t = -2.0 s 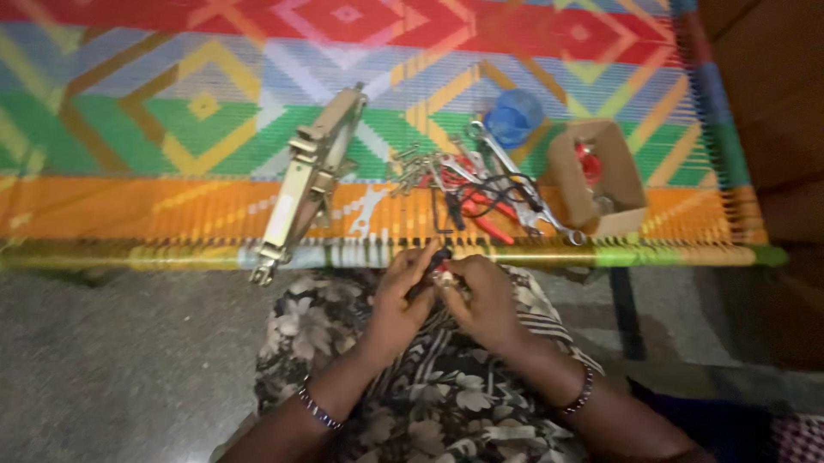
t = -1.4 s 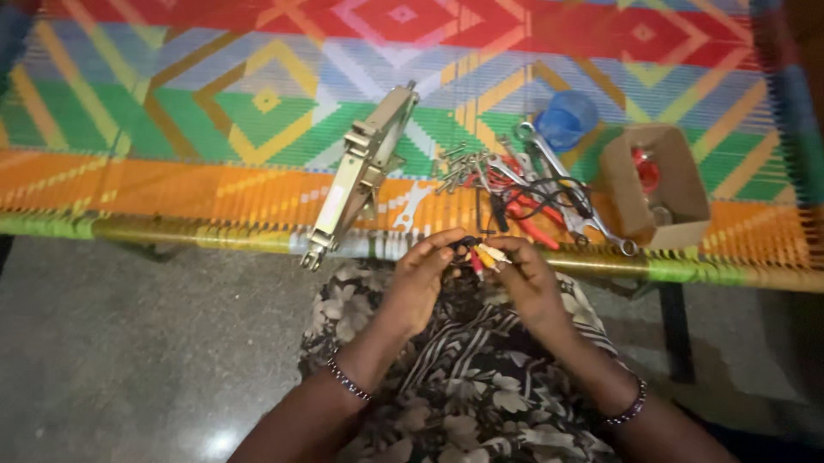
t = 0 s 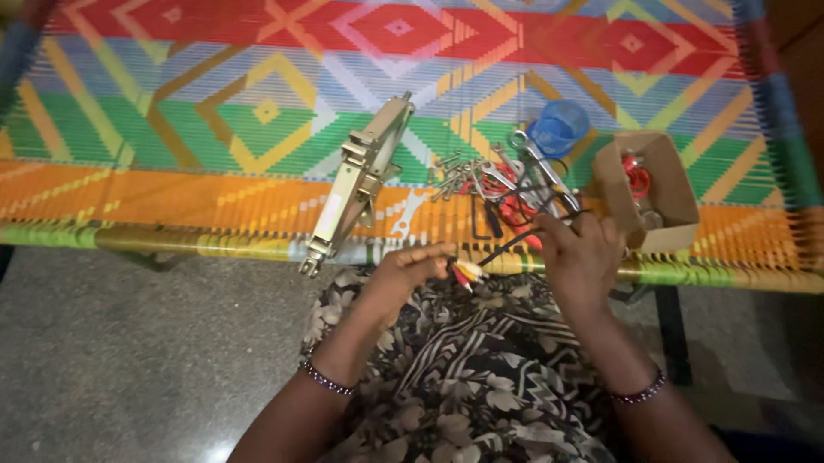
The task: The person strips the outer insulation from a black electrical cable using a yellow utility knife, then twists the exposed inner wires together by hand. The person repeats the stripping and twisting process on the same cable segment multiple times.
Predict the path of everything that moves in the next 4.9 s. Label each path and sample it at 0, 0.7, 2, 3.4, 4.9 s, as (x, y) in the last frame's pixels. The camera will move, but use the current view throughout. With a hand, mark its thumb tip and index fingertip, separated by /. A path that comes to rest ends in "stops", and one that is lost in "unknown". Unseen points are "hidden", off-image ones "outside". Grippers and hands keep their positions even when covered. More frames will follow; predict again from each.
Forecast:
black cable with red, yellow and white plugs: (471, 266) (478, 260) (429, 235) (455, 265) (462, 262)
left hand: (441, 265)/(451, 251) (458, 283)/(471, 263) (417, 235)/(427, 212) (447, 270)/(455, 264) (446, 272)/(452, 260)
right hand: (544, 236)/(540, 223) (483, 267)/(494, 223) (472, 285)/(472, 261) (468, 273)/(461, 244) (474, 259)/(472, 246)

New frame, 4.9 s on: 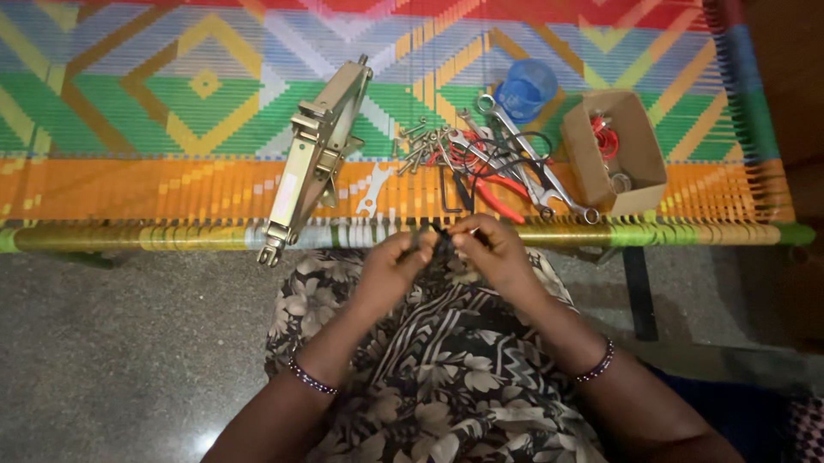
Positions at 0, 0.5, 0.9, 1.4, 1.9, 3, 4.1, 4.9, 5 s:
left hand: (426, 255)/(431, 243) (405, 246)/(409, 209) (418, 242)/(412, 235) (425, 248)/(426, 217) (426, 250)/(432, 232) (421, 245)/(419, 232) (437, 260)/(438, 235) (430, 250)/(432, 253) (435, 253)/(437, 257)
right hand: (455, 240)/(452, 227) (472, 237)/(470, 228) (460, 250)/(459, 241) (462, 244)/(454, 243) (459, 250)/(458, 247) (439, 261)/(447, 240) (458, 247)/(463, 245) (454, 250)/(458, 235) (454, 252)/(456, 235)

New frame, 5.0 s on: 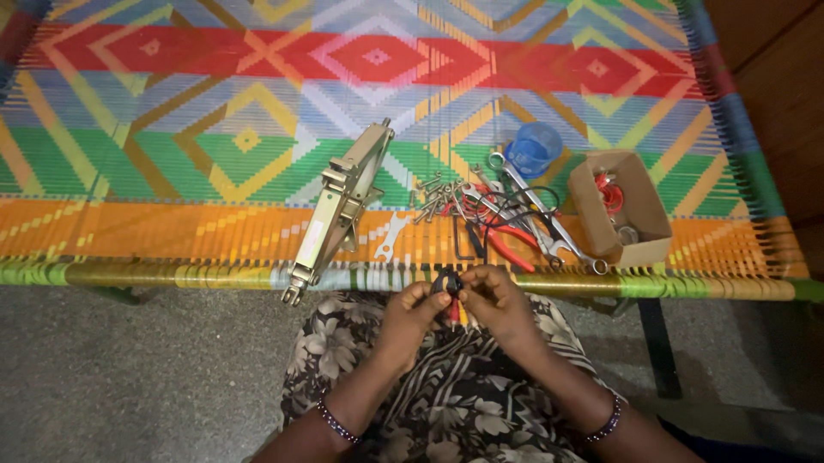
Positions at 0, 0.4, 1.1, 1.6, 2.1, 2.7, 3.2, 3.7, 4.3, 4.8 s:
black cable with red, yellow and white plugs: (449, 283) (450, 289) (451, 299) (451, 297) (458, 300) (461, 304) (453, 299) (462, 302) (458, 293) (454, 293)
left hand: (445, 297)/(448, 301) (450, 300)/(447, 303) (442, 291)/(445, 282) (438, 288)/(445, 281) (452, 306)/(448, 278) (453, 317)/(458, 273) (438, 291)/(440, 258) (453, 301)/(447, 268) (455, 302)/(455, 282) (442, 295)/(449, 279)
right hand: (464, 296)/(465, 280) (467, 295)/(462, 291) (463, 302)/(453, 289) (463, 289)/(460, 275) (474, 291)/(471, 285) (464, 289)/(455, 288) (468, 286)/(454, 283) stops

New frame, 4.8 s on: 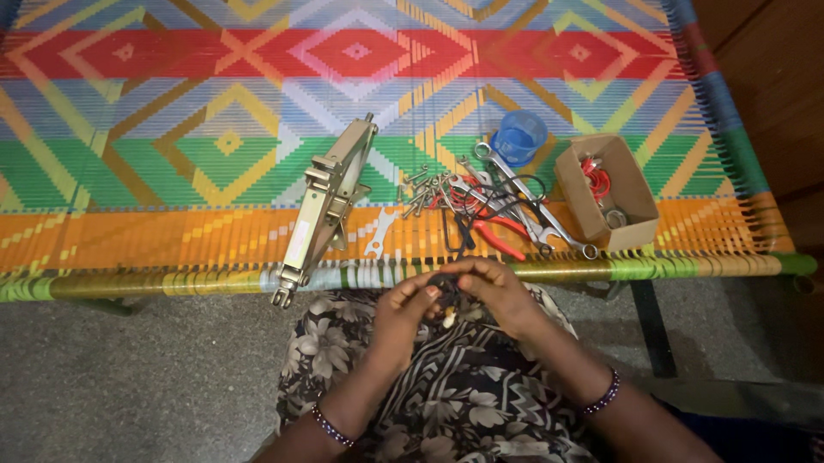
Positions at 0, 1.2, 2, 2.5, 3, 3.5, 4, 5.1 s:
black cable with red, yellow and white plugs: (445, 288) (447, 299) (441, 289) (440, 296) (373, 254) (365, 260) (179, 242) (411, 261)
left hand: (434, 290)/(440, 274) (437, 290)/(438, 280) (431, 283)/(443, 268) (426, 285)/(433, 259) (358, 253)/(358, 215) (336, 266)/(346, 211) (105, 287)/(110, 196) (390, 253)/(407, 217)
right hand: (463, 280)/(450, 275) (452, 292)/(437, 281) (460, 279)/(445, 263) (451, 284)/(438, 265) (462, 291)/(455, 270) (454, 280)/(454, 267) (550, 225)/(556, 210) (508, 259)/(488, 242)

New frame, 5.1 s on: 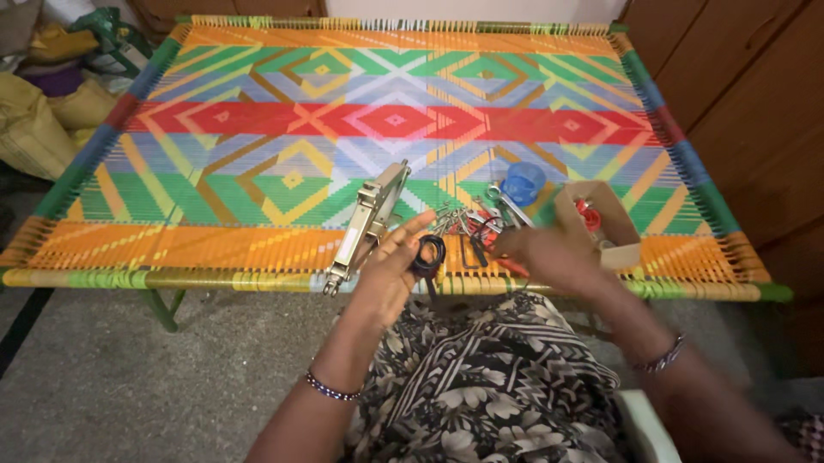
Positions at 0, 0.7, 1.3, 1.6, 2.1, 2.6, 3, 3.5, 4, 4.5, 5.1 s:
black cable with red, yellow and white plugs: (429, 256) (423, 239) (422, 247) (435, 259) (464, 291) (468, 290) (466, 290) (462, 288) (465, 286) stops
left hand: (415, 239)/(427, 218) (412, 238)/(412, 207) (408, 242)/(408, 224) (415, 251)/(426, 234) (449, 278)/(469, 269) (463, 288)/(476, 280) (469, 298)/(474, 283) (459, 282)/(472, 276) (457, 280)/(465, 273) (471, 293)/(454, 253) (461, 293)/(465, 287)
right hand: (504, 261)/(488, 250) (449, 304)/(438, 300) (468, 300)/(461, 284) (493, 287)/(480, 272) (506, 269)/(487, 257) (495, 271)/(485, 254) (477, 279)/(468, 238) (486, 258)/(481, 248) (477, 284)/(466, 275) (478, 288)/(470, 271) (482, 274)/(469, 268)

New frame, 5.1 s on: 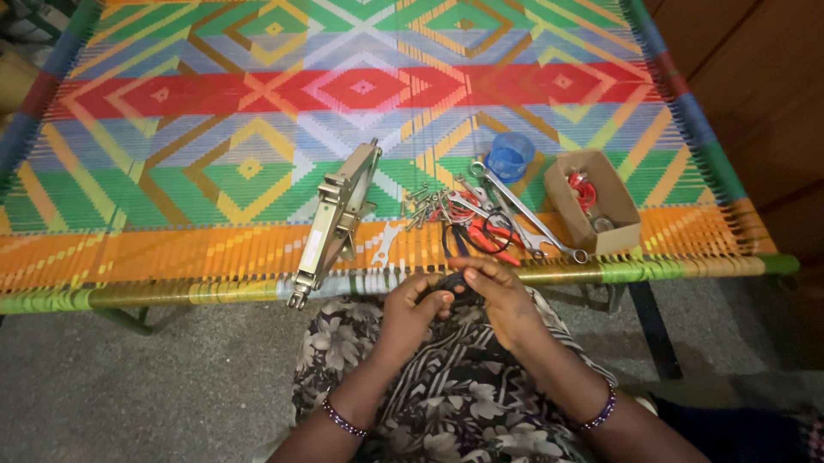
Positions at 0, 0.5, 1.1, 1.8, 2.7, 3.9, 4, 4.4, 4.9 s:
black cable with red, yellow and white plugs: (453, 283) (449, 286) (447, 295) (447, 299) (408, 268) (410, 279) (417, 283) (439, 309) (457, 316)
left hand: (446, 295)/(450, 287) (441, 292)/(444, 273) (446, 303)/(452, 299) (450, 308)/(449, 299) (392, 267)/(403, 267) (394, 270)/(407, 275) (400, 277)/(411, 279) (428, 303)/(430, 296) (455, 333)/(462, 331)
right hand: (468, 273)/(454, 265) (459, 286)/(447, 270) (453, 290)/(442, 274) (460, 289)/(441, 289) (423, 336)/(414, 320) (476, 272)/(469, 262) (481, 269)/(472, 262) (477, 273)/(467, 263) (458, 300)/(453, 285)

